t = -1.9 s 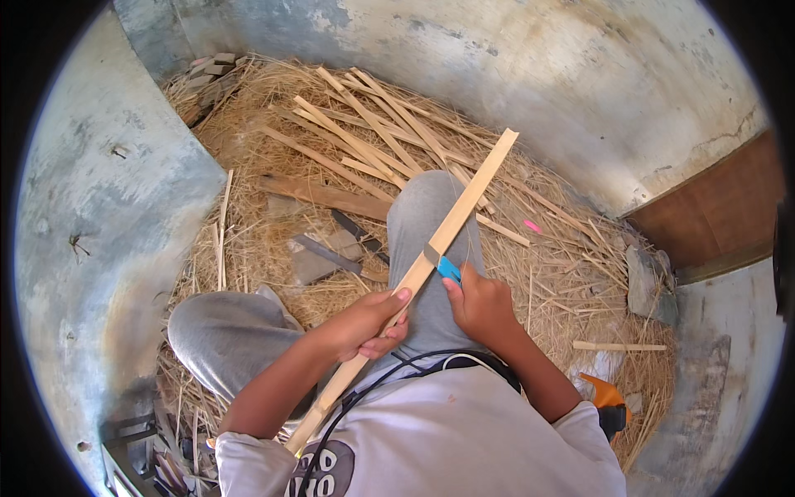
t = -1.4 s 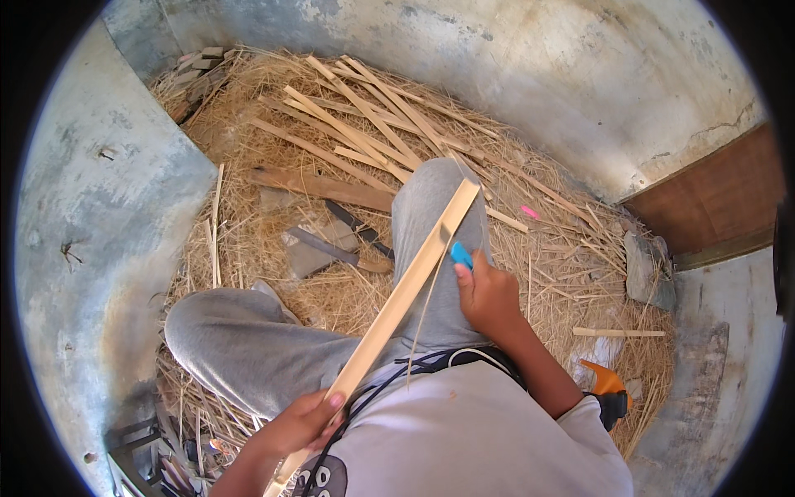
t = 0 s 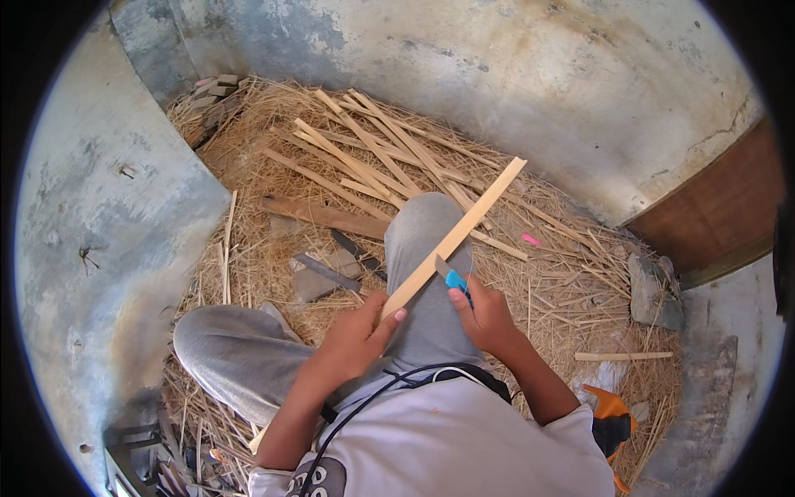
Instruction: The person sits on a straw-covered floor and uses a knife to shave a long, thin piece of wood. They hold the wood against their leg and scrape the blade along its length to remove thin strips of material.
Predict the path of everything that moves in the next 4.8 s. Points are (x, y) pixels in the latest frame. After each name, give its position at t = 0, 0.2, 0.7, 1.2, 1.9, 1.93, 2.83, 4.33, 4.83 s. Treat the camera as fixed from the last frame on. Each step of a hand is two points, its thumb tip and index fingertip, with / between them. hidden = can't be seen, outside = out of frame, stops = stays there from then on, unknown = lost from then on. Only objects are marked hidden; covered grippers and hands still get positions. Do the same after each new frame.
long pale wooden strip: (400, 299) (411, 296) (381, 338) (364, 378) (410, 308) (413, 308) (377, 354) (408, 285) (418, 296)
blue-handled knife: (453, 278) (452, 277) (462, 271) (475, 262) (443, 292) (446, 291) (459, 286) (461, 277) (464, 281)
left hand: (400, 315)/(385, 308) (411, 308)/(396, 307) (380, 349)/(368, 360) (314, 445)/(304, 434) (410, 332)/(384, 337) (412, 332)/(386, 336) (362, 401)/(336, 400) (413, 299)/(409, 270) (419, 308)/(416, 286)
right hand: (456, 290)/(465, 293) (453, 292)/(468, 297) (458, 287)/(466, 293) (468, 278)/(472, 289) (449, 305)/(461, 305) (449, 306)/(462, 305) (459, 298)/(471, 299) stops

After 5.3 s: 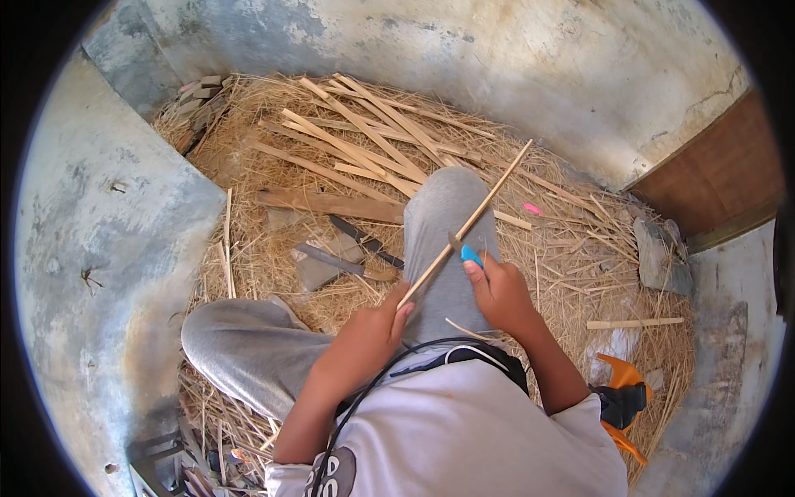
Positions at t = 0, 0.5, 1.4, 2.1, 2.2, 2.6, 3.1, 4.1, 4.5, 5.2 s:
long pale wooden strip: (407, 296) (378, 351) (405, 292) (398, 312) (390, 320) (343, 363) (394, 293) (396, 303) (384, 320) (281, 299)
blue-handled knife: (467, 253) (482, 239) (457, 264) (469, 261) (476, 253) (489, 236) (472, 261) (459, 269) (464, 262) (492, 251)
left hand: (410, 308)/(405, 285) (356, 391)/(354, 366) (404, 308)/(399, 285) (378, 344)/(375, 323) (366, 358)/(362, 335) (281, 434)/(275, 419) (385, 315)/(378, 295) (370, 343)/(363, 325) (351, 372)/(347, 353) (259, 413)/(274, 403)
right hand: (468, 266)/(478, 272) (482, 250)/(486, 266) (457, 278)/(473, 279) (467, 269)/(477, 278) (467, 271)/(477, 280) (490, 247)/(489, 267) (474, 272)/(479, 280) (458, 282)/(471, 282) (463, 272)/(474, 278) (486, 262)/(484, 274)

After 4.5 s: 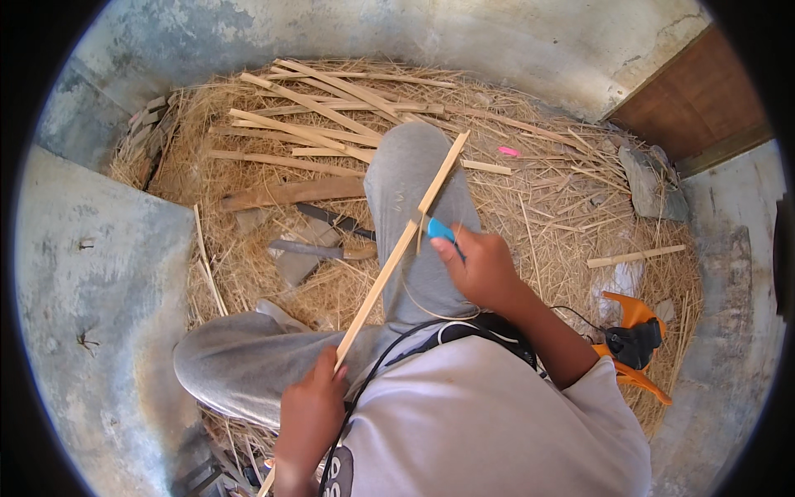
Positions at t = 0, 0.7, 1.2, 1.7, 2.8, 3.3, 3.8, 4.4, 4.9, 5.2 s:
long pale wooden strip: (364, 311) (253, 315) (386, 259) (383, 277) (350, 354) (264, 365) (360, 282) (372, 296) (352, 329) (329, 348)
blue-handled knife: (437, 229) (467, 211) (439, 226) (447, 223) (451, 222) (483, 189) (460, 214) (450, 204) (447, 206) (442, 210)
left hand: (342, 373)/(333, 354) (261, 437)/(275, 421) (390, 281)/(368, 275) (384, 311)/(362, 311) (321, 437)/(311, 420) (256, 477)/(258, 468) (338, 352)/(319, 358) (336, 367)/(329, 365) (305, 417)/(301, 412) (271, 446)/(269, 442)
right hand: (438, 241)/(453, 244) (462, 225)/(463, 237) (440, 242)/(460, 248) (443, 241)/(467, 249) (451, 234)/(469, 242) (484, 197)/(486, 219) (464, 225)/(462, 227) (451, 218)/(463, 233) (445, 227)/(460, 234) (443, 225)/(460, 236)

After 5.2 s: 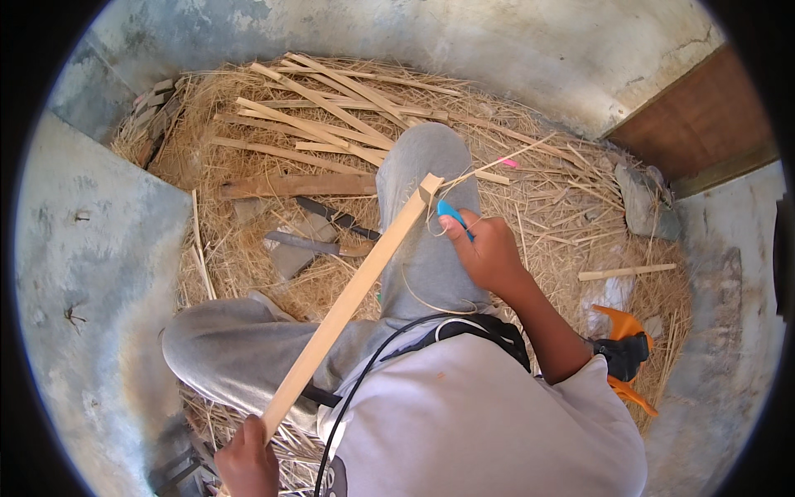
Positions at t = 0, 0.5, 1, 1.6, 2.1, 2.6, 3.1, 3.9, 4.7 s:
long pale wooden strip: (323, 339) (298, 349) (151, 324) (379, 250) (379, 257) (376, 292) (351, 334) (363, 261) (382, 284)
blue-handled knife: (445, 209) (433, 208) (496, 177) (438, 204) (433, 209) (441, 210) (453, 187) (441, 217) (449, 212)
left hand: (257, 437)/(256, 432) (214, 449)/(205, 433) (213, 414)/(197, 399) (366, 291)/(355, 290) (367, 298)/(354, 302) (360, 343)/(349, 347) (307, 425)/(301, 412) (350, 309)/(340, 300) (359, 337)/(351, 330)
right hand: (446, 223)/(460, 236) (447, 206)/(459, 222) (490, 187)/(478, 197) (438, 217)/(446, 226) (430, 222)/(440, 221) (439, 220)/(446, 224) (452, 197)/(458, 221) (443, 230)/(458, 232) (448, 223)/(464, 233)

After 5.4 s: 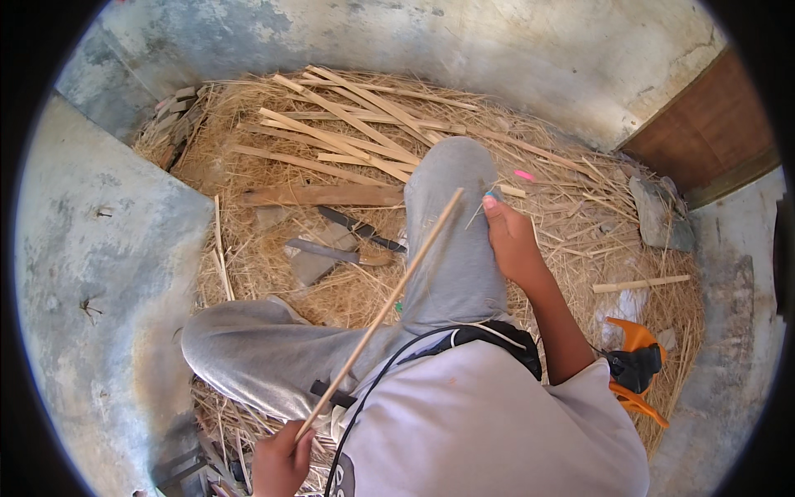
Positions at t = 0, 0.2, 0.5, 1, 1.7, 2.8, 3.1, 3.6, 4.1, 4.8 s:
long pale wooden strip: (358, 350) (282, 335) (378, 298) (407, 272) (392, 302) (394, 291) (403, 278) (402, 295) (379, 329) (380, 283)
blue-handled knife: (491, 195) (482, 208) (474, 226) (471, 232) (470, 228) (501, 226) (473, 234) (468, 225) (479, 209) (479, 232)
left hand: (311, 433)/(305, 429) (279, 436)/(280, 432) (364, 327)/(347, 328) (397, 306)/(375, 308) (367, 368)/(346, 352) (357, 352)/(342, 344) (385, 317)/(375, 303) (384, 339)/(371, 341) (343, 398)/(332, 399) (365, 321)/(356, 310)
right hand: (486, 203)/(489, 224) (479, 214)/(486, 233) (475, 235)/(479, 244) (470, 239)/(484, 250) (469, 231)/(483, 247) (499, 237)/(492, 249) (473, 244)/(481, 253) (467, 234)/(478, 250) (480, 215)/(482, 236) (475, 241)/(479, 249)

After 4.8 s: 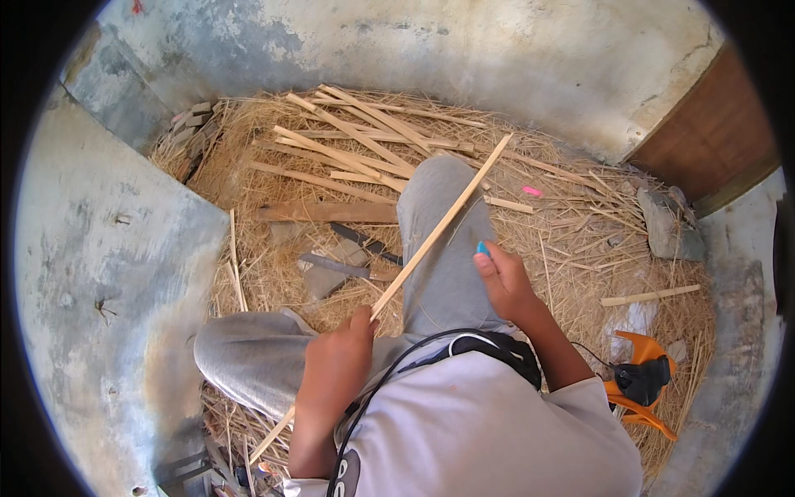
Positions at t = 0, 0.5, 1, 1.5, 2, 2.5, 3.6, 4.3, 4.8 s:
long pale wooden strip: (386, 296) (404, 302) (255, 315) (412, 309) (417, 307) (399, 328) (295, 273) (305, 205) (336, 211)
blue-handled knife: (481, 248) (484, 235) (493, 229) (473, 254) (478, 263) (468, 269) (452, 191) (325, 188) (395, 96)
left hand: (371, 331)/(363, 321) (386, 341)/(378, 333) (262, 436)/(255, 431) (403, 336)/(379, 341) (408, 338)/(383, 343) (390, 366)/(364, 365) (307, 350)/(297, 356) (303, 242)/(313, 259) (322, 271)/(329, 289)
right hand: (477, 257)/(481, 265) (476, 247)/(486, 259) (490, 234)/(493, 253) (472, 262)/(474, 261) (474, 271)/(478, 273) (465, 273)/(473, 275) (454, 197)/(451, 211) (326, 193)/(344, 192) (385, 101)/(392, 126)

